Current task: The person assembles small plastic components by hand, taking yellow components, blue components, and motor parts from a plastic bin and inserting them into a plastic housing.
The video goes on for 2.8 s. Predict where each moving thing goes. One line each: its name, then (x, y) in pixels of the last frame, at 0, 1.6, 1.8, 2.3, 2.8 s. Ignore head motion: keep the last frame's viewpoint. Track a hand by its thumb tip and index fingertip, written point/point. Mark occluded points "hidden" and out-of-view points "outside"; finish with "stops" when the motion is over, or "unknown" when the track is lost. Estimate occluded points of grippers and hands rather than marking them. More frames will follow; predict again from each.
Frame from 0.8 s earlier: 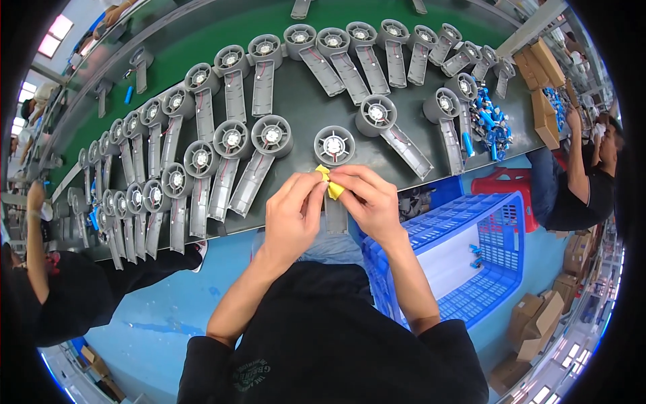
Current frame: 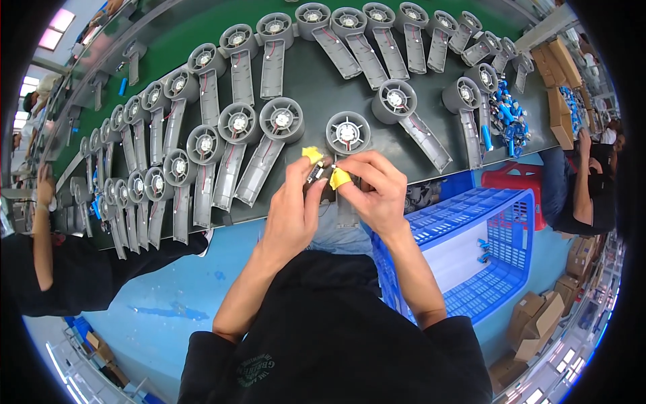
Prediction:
small circuit board with wired blue battery: (318, 174) (328, 185) stops
left hand: (319, 182)/(314, 157) (323, 184)/(328, 168) (322, 180)/(324, 164) (322, 182)/(327, 167) (324, 178)/(330, 165)

